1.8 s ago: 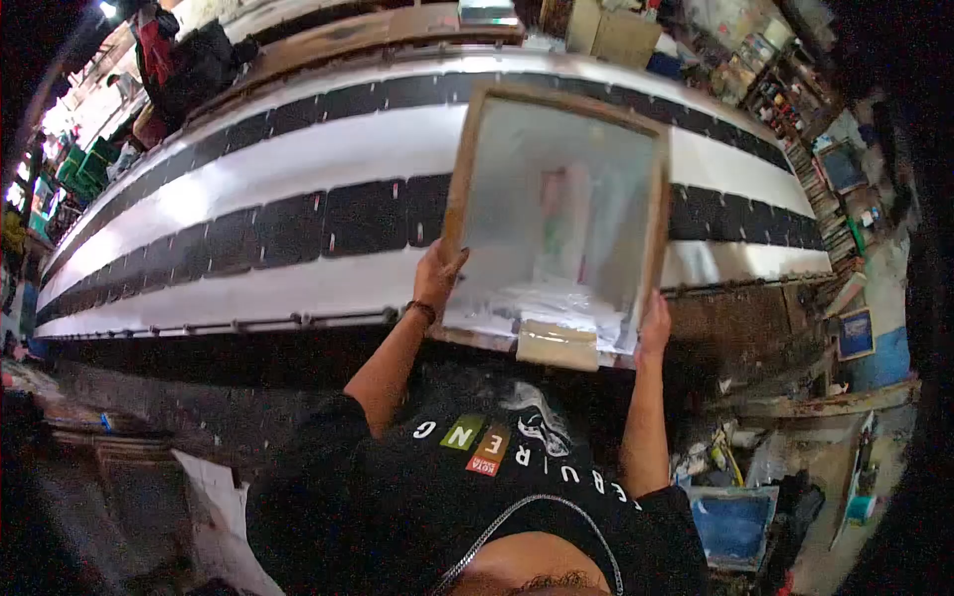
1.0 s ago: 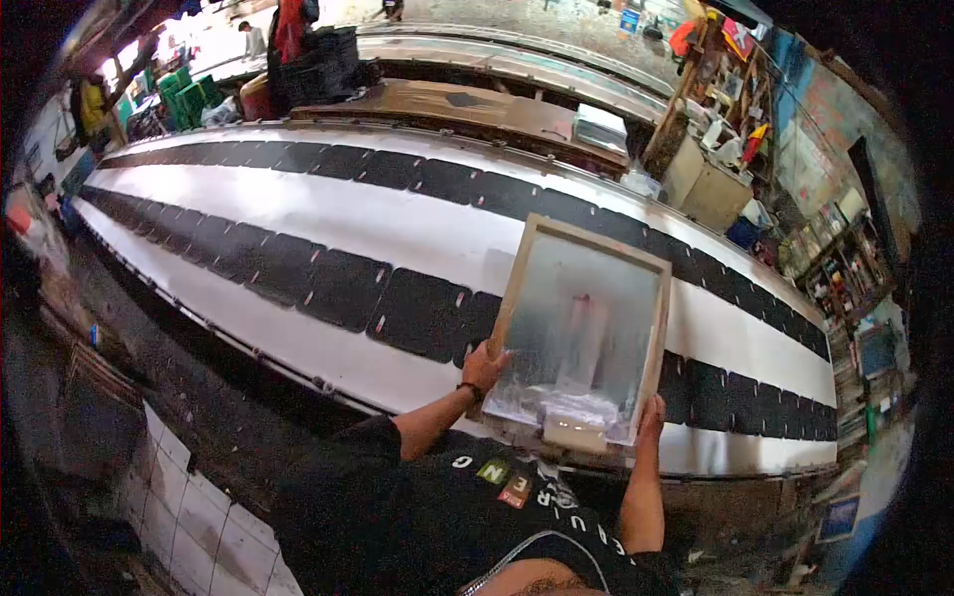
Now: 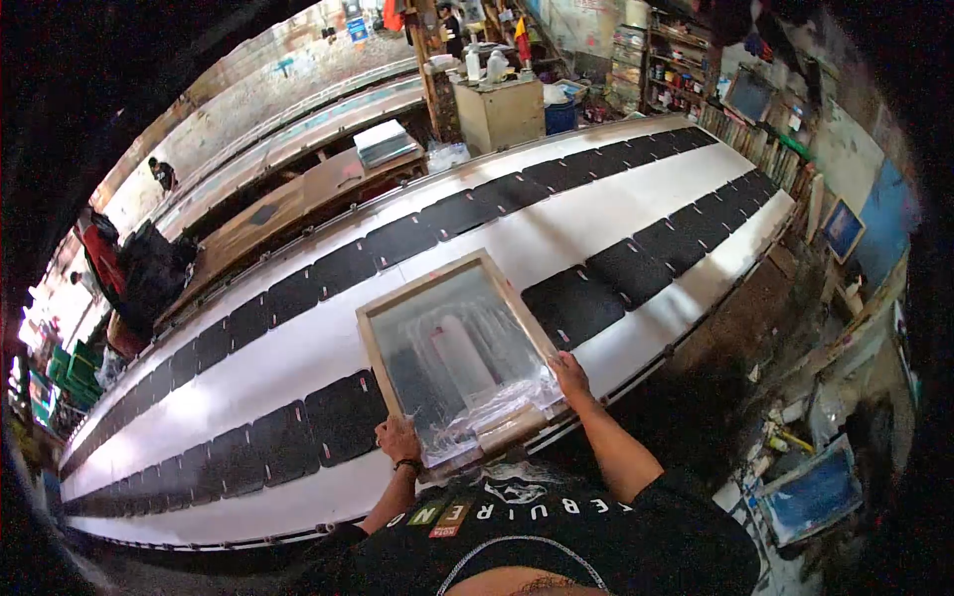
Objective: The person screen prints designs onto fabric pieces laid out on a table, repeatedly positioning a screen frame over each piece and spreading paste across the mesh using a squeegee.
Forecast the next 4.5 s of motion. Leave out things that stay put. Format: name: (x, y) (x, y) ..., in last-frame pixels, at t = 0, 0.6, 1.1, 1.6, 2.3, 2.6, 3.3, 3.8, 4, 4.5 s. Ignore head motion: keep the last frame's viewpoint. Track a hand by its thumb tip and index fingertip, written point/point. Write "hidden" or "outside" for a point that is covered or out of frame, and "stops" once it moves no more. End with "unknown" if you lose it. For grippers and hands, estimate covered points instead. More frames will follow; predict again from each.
wooden squeegee: (510, 429) (509, 428) (509, 428) (509, 428) (509, 428) (509, 428) (501, 407) (451, 434) (482, 423) (524, 370)
left hand: (411, 419)/(392, 414) (395, 430)/(419, 412) (704, 471)/(726, 432) (791, 493)/(808, 469) (513, 543)/(500, 533) (453, 578)/(470, 572) (393, 508)/(417, 508) (403, 516)/(425, 515) stops
right hand: (546, 360)/(557, 351) (601, 367)/(585, 360) (639, 446)/(629, 450) (744, 522)/(733, 526) (611, 521)/(600, 520) (579, 457)/(571, 447) (512, 409)/(499, 400) (464, 435)/(449, 424) (496, 417)/(478, 411) (529, 381)/(535, 374)

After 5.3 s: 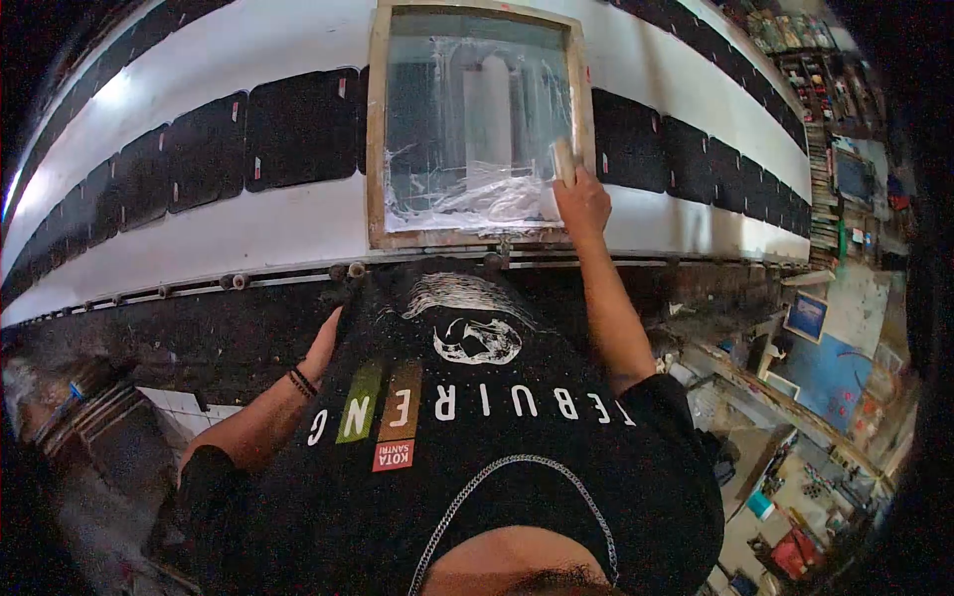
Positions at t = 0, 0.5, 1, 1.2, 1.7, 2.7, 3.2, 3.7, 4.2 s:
wooden squeegee: (565, 165) (440, 193) (485, 186) (524, 172) (437, 198) (429, 198) (433, 194) (431, 191) (448, 194)
right hand: (557, 178)/(576, 176) (451, 209)/(455, 191) (499, 201)/(489, 173) (528, 184)/(530, 158) (455, 207)/(440, 178) (442, 206)/(434, 174) (450, 204)/(431, 177) (443, 207)/(432, 176) (464, 206)/(452, 177)

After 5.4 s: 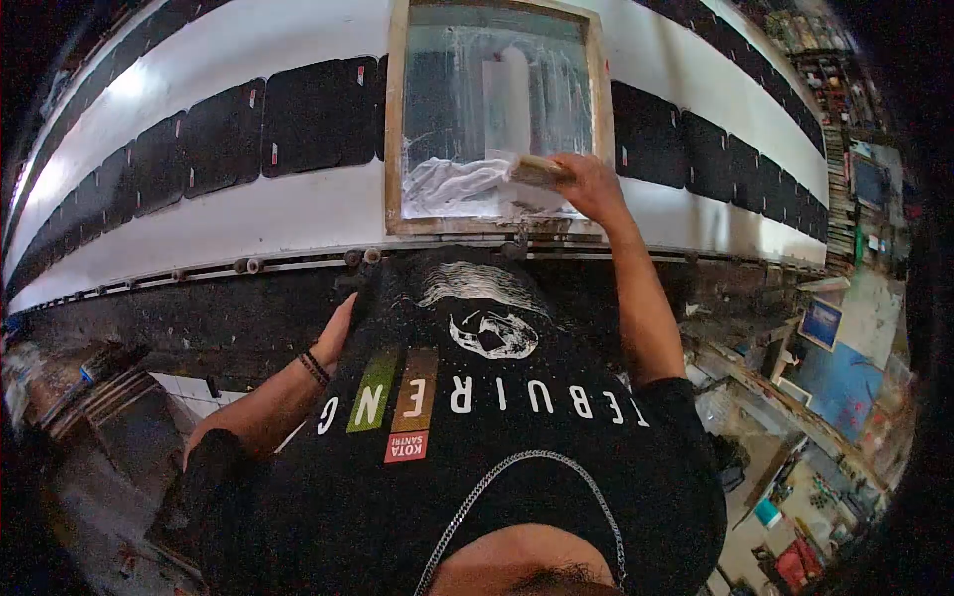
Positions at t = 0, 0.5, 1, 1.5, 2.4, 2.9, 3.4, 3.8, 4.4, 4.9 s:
wooden squeegee: (546, 174) (564, 185) (445, 190) (547, 197) (515, 197) (505, 199) (516, 212) (500, 85) (506, 153) (518, 202)
left hand: (360, 288)/(385, 294) (365, 289)/(385, 292) (360, 288)/(385, 292) (366, 290)/(395, 290) (367, 292)/(392, 299) (370, 296)/(387, 292) (387, 194)/(381, 201) (488, 109)/(485, 78) (492, 168)/(489, 148) (409, 143)/(381, 116)
right hand: (555, 188)/(547, 160) (575, 203)/(571, 179) (465, 192)/(451, 179) (563, 221)/(555, 194) (538, 217)/(527, 195) (531, 215)/(517, 192) (541, 228)/(528, 202) (526, 100)/(516, 83) (528, 174)/(523, 146) (547, 218)/(533, 192)

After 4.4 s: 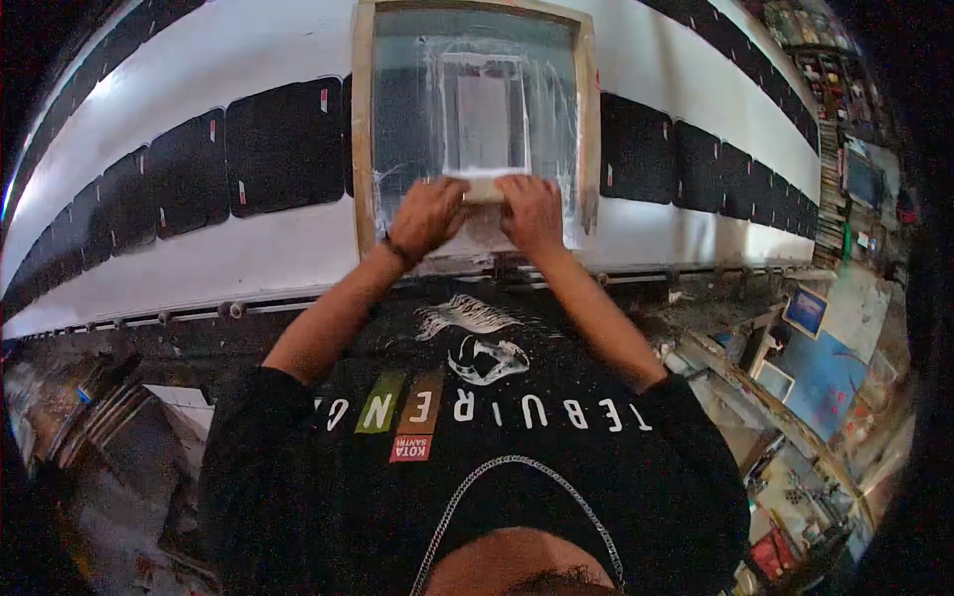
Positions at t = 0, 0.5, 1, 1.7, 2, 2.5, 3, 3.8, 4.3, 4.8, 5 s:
wooden screen printing frame: (474, 131) (475, 133) (475, 127) (592, 141) (586, 139) (591, 138) (591, 138) (629, 134) (676, 160) (693, 157) (693, 157)
wooden squeegee: (483, 191) (495, 245) (492, 85) (668, 199) (653, 195) (606, 88) (623, 229) (686, 180) (717, 210) (692, 107) (689, 194)
left hand: (467, 210)/(464, 188) (379, 178)/(348, 150) (381, 167)/(353, 135) (524, 167)/(506, 135) (514, 174)/(493, 142) (600, 99)/(593, 77) (554, 175)/(539, 144) (574, 165)/(559, 128) (623, 185)/(614, 155) (693, 116)/(687, 96) (689, 201)/(685, 185)
right hand: (506, 211)/(500, 183) (525, 261)/(510, 236) (509, 108)/(509, 84) (678, 202)/(669, 196) (653, 202)/(653, 192) (620, 101)/(619, 80) (641, 245)/(633, 222) (692, 183)/(689, 176) (722, 215)/(715, 211) (699, 120)/(697, 110) (696, 205)/(696, 187)

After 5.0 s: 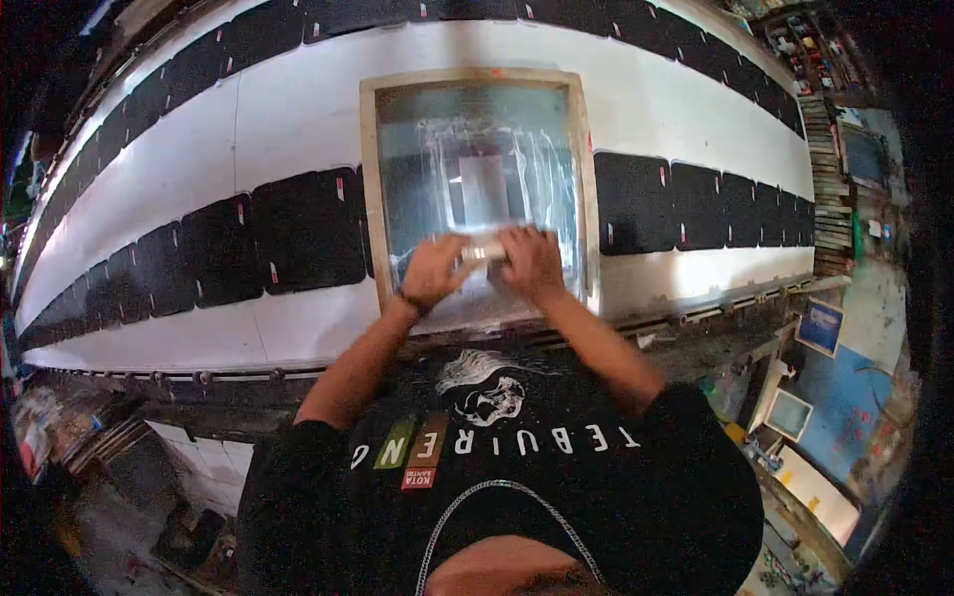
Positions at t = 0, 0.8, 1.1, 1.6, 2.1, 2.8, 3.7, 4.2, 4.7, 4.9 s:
wooden screen printing frame: (479, 197) (481, 212) (508, 195) (595, 200) (606, 199) (594, 205) (677, 197) stops
wooden squeegee: (483, 252) (490, 165) (598, 229) (659, 245) (599, 128) (614, 302) (727, 224) (708, 202) (684, 269) (698, 273)
left hand: (476, 262)/(468, 243) (393, 263)/(365, 232) (421, 250)/(394, 220) (512, 251)/(493, 222) (594, 136)/(582, 114) (516, 241)/(499, 214) (632, 228)/(622, 204) (679, 196)/(674, 163) (685, 279)/(681, 260) (649, 245)/(644, 222)
right hand: (506, 261)/(502, 238) (504, 184)/(500, 162) (600, 229)/(604, 217) (667, 249)/(662, 244) (614, 140)/(611, 128) (630, 308)/(619, 291) (731, 226)/(724, 224) (711, 213)/(714, 197) (696, 269)/(692, 256) (708, 281)/(705, 268)

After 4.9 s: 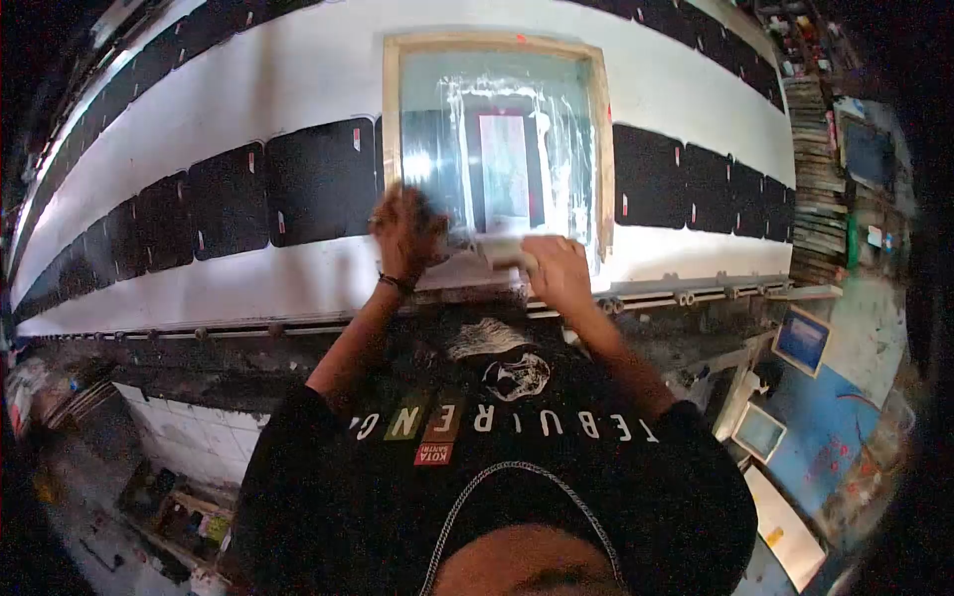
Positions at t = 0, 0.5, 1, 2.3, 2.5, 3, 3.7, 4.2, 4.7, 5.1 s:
wooden screen printing frame: (496, 161) (501, 166) (604, 156) (626, 177) (616, 175) (620, 173) (632, 177) (642, 174) (642, 174) (632, 178)
wooden squeegee: (514, 253) (505, 130) (682, 193) (631, 255) (629, 260) (678, 191) (692, 226) (647, 115) (662, 263) (659, 154)
left hand: (438, 217)/(417, 187) (411, 206)/(390, 179) (529, 189)/(508, 157) (577, 208)/(552, 181) (542, 201)/(518, 173) (540, 199)/(522, 170) (558, 208)/(539, 182) (643, 119)/(633, 104) (590, 205)/(571, 178) (570, 207)/(547, 175)
right hand: (534, 265)/(527, 246) (523, 146)/(524, 126) (684, 193)/(677, 190) (648, 269)/(642, 248) (642, 270)/(637, 250) (680, 199)/(679, 184) (695, 227)/(689, 221) (659, 124)/(657, 111) (672, 278)/(671, 262) (669, 166)/(666, 149)

